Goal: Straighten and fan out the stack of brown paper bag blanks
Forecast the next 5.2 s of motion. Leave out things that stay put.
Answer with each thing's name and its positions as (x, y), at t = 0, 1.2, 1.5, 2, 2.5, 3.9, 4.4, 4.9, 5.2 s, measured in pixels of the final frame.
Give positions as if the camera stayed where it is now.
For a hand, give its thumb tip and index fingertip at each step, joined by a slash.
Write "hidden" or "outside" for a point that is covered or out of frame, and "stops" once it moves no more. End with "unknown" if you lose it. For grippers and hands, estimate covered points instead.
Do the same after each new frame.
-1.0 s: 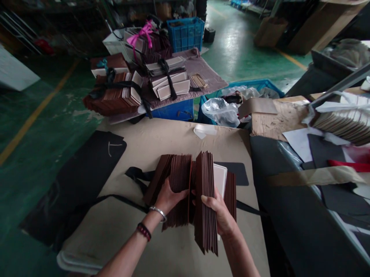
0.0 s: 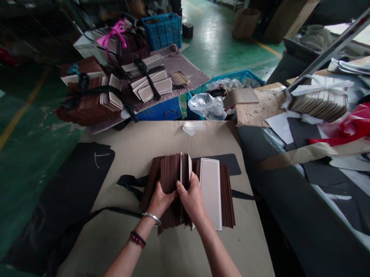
stack of brown paper bag blanks: (179, 189) (188, 189) (187, 189) (184, 189) (185, 190) (185, 189) (185, 189) (189, 191) (191, 190)
left hand: (180, 189)/(168, 180) (187, 183)/(162, 169) stops

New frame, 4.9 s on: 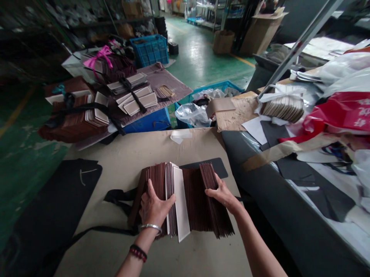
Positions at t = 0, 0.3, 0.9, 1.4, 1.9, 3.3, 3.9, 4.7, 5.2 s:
stack of brown paper bag blanks: (176, 199) (178, 198) (175, 198) (181, 195) (182, 195) (182, 198) (181, 194) (184, 199) (182, 200)
left hand: (172, 193)/(148, 181) (172, 193)/(148, 181) (174, 194)/(151, 180) (188, 188)/(160, 177) (188, 187)/(159, 177) (193, 187)/(163, 175) (190, 186)/(162, 177) (189, 186)/(162, 176) (188, 184)/(161, 175)
right hand: (209, 190)/(211, 172) (207, 193)/(219, 175) (187, 195)/(198, 176) (188, 199)/(197, 184) (186, 204)/(194, 185) unknown

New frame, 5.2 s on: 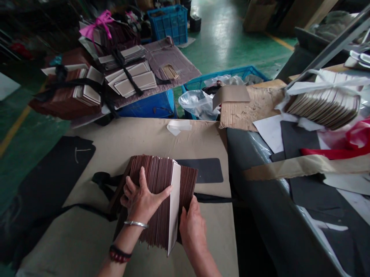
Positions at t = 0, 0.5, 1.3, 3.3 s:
stack of brown paper bag blanks: (159, 200) (163, 200) (164, 200) (155, 190)
left hand: (168, 184)/(140, 169) (170, 185)/(142, 169) (170, 186)/(142, 169) (136, 193)/(141, 184)
right hand: (186, 208)/(190, 195) (197, 201)/(197, 195) (216, 210)/(219, 206) (155, 200)/(189, 181)

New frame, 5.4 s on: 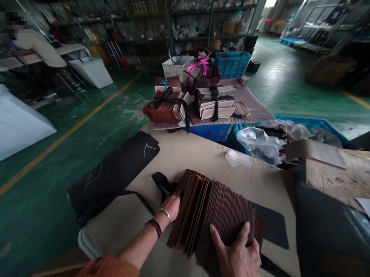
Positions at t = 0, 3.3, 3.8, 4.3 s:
left hand: (185, 201)/(183, 195) (185, 198)/(190, 200) (196, 199)/(193, 200) (207, 224)/(193, 197)

